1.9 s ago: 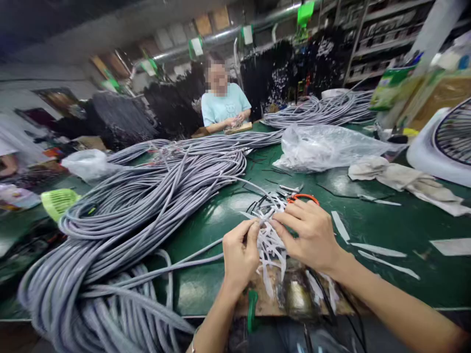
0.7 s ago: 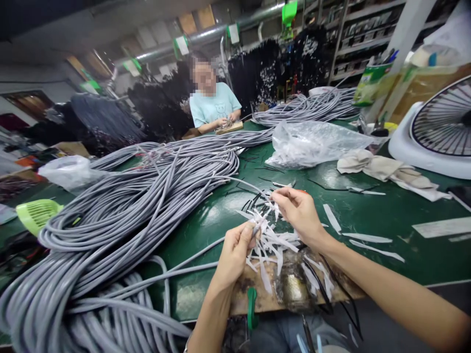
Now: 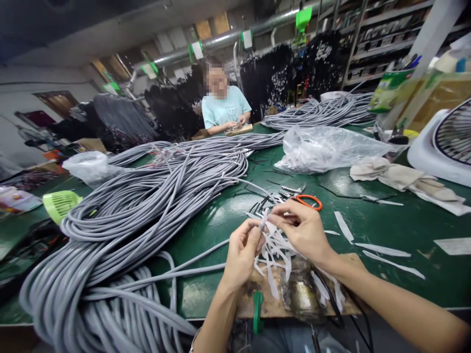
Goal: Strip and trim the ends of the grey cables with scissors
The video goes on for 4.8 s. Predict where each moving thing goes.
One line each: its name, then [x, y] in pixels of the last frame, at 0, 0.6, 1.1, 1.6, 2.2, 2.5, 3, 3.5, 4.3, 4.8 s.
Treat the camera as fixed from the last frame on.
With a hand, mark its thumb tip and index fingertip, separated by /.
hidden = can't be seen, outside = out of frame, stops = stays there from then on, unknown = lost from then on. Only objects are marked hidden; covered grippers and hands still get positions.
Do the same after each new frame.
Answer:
grey cable: [202, 270] [206, 266] [204, 270] [208, 268] [198, 274] [198, 273] [200, 275] [209, 259] stops
left hand: [261, 226]/[266, 234] [264, 231]/[264, 214] [263, 225]/[265, 222] [278, 232]/[278, 240] [259, 229]/[266, 235] [260, 232]/[260, 241] [256, 226]/[259, 217] [276, 246]/[282, 243] [266, 233]/[270, 252] [268, 232]/[275, 240]
right hand: [271, 218]/[271, 221] [279, 223]/[278, 223] [281, 229]/[283, 234] [277, 224]/[270, 224] [275, 216]/[270, 219] [270, 223]/[264, 224] [268, 233]/[263, 239] [273, 226]/[279, 239] [279, 219]/[269, 222] [277, 226]/[270, 231]

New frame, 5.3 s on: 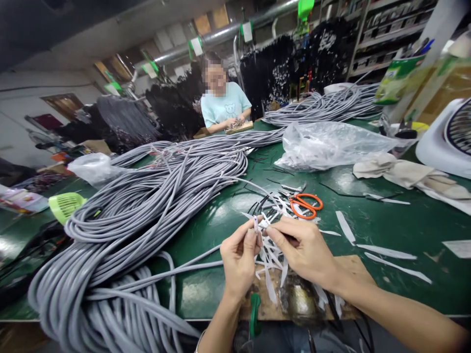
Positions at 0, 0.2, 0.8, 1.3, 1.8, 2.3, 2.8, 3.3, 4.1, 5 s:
orange-handled scissors: [302, 205] [302, 205] [302, 205] [302, 205] [302, 205] [302, 205] [302, 205] [294, 201] [272, 222] [282, 219]
grey cable: [200, 266] [202, 266] [206, 267] [208, 257] [208, 232] [205, 253] [201, 264] [192, 269] [192, 270] [202, 268]
left hand: [255, 230]/[262, 219] [256, 230]/[262, 219] [269, 235]/[277, 245] [274, 245]/[282, 235] [271, 241]/[280, 235] [263, 232]/[273, 223] [257, 222]/[258, 214] [249, 228]/[251, 215] [249, 225]/[253, 216] [272, 235]/[271, 228]
right hand: [269, 231]/[266, 243] [268, 230]/[270, 246] [274, 228]/[267, 224] [281, 215]/[279, 220] [280, 232]/[282, 239] [285, 236]/[283, 251] [287, 231]/[283, 225] [301, 205]/[300, 206] [278, 218]/[274, 214] [268, 222]/[279, 218]

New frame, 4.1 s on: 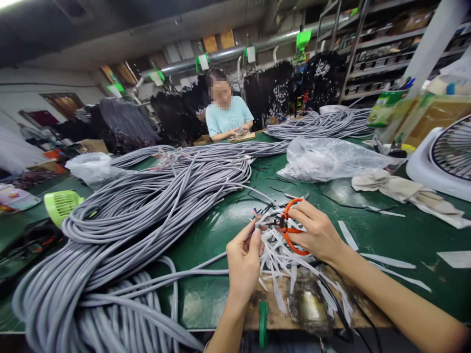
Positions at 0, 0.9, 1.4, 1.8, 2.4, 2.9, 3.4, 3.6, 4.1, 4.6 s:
orange-handled scissors: [288, 225] [303, 219] [300, 224] [304, 235] [295, 245] [315, 216] [309, 219] stops
grey cable: [205, 273] [214, 271] [214, 273] [214, 273] [209, 270] [207, 287] hidden hidden hidden hidden
grey cable: [208, 262] [208, 262] [208, 262] [208, 262] [208, 262] [208, 262] [208, 262] [213, 260] [204, 251] [203, 265]
left hand: [261, 228]/[263, 221] [283, 239]/[280, 233] [270, 225]/[272, 229] [267, 236]/[264, 238] [263, 237]/[261, 239] [261, 266]/[263, 240] outside [204, 269]/[206, 263] [261, 216]/[269, 211] [260, 229]/[263, 217]
right hand: [287, 224]/[283, 220] [280, 226]/[289, 223] [282, 231]/[288, 228] [280, 236]/[293, 236] [288, 242]/[296, 248] [316, 215]/[318, 216] [308, 240]/[303, 246] [305, 236]/[302, 241] [290, 217]/[287, 214] [296, 220]/[293, 199]

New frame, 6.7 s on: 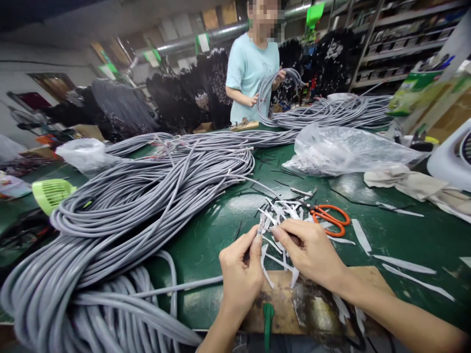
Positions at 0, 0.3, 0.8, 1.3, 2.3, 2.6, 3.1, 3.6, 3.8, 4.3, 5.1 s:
grey cable: [199, 283] [201, 284] [198, 287] [189, 293] [204, 282] [202, 288] [202, 284] [201, 285] [202, 284] [202, 286] [194, 293]
left hand: [260, 238]/[264, 226] [267, 240]/[275, 245] [263, 239]/[267, 230] [257, 227]/[265, 229] [270, 237]/[273, 229] [260, 229]/[261, 220] [260, 238]/[266, 232] [258, 235]/[267, 239] [262, 235]/[271, 241] [260, 231]/[264, 233] [271, 246]/[272, 248]
right hand: [274, 229]/[283, 247] [273, 234]/[276, 250] [277, 236]/[273, 244] [284, 271]/[272, 273] [282, 234]/[281, 246] [289, 228]/[284, 235] [279, 228]/[277, 229] [280, 232]/[278, 233] [278, 236]/[277, 238] [271, 236]/[266, 227] [277, 228]/[274, 229]

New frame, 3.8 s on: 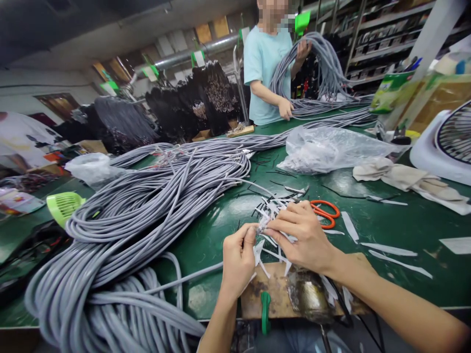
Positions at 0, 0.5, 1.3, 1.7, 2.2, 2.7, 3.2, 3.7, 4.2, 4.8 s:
grey cable: [202, 273] [203, 275] [196, 279] [199, 282] [202, 283] [199, 281] [200, 279] [201, 282] [204, 277] [198, 279]
left hand: [254, 228]/[264, 234] [253, 226]/[257, 228] [262, 238]/[265, 240] [267, 232]/[268, 232] [254, 225]/[256, 239] [254, 229]/[252, 225] [259, 233]/[257, 226] [256, 229]/[256, 229] [264, 233]/[264, 233] [249, 224]/[257, 240]
right hand: [268, 228]/[268, 231] [263, 229]/[258, 221] [266, 221]/[265, 222] [267, 223]/[265, 225] [265, 224]/[265, 227] [267, 226]/[271, 242] [268, 229]/[270, 240] [279, 212]/[281, 218] [269, 224]/[270, 234] [263, 225]/[264, 228]

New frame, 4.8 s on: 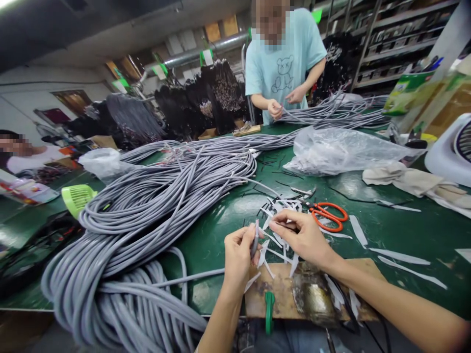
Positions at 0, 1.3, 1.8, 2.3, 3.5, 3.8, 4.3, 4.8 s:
left hand: [256, 223]/[263, 239] [266, 239]/[266, 228] [271, 241]/[267, 225] [271, 243]/[276, 240] [265, 237]/[269, 227] [267, 238]/[270, 227] [266, 238]/[268, 229] [263, 237]/[264, 229]
right hand: [270, 225]/[271, 228] [271, 230]/[260, 222] [273, 226]/[274, 233] [275, 227]/[291, 245] [281, 230]/[282, 235] [281, 229]/[281, 237] [276, 234]/[278, 247] [276, 235]/[278, 249]

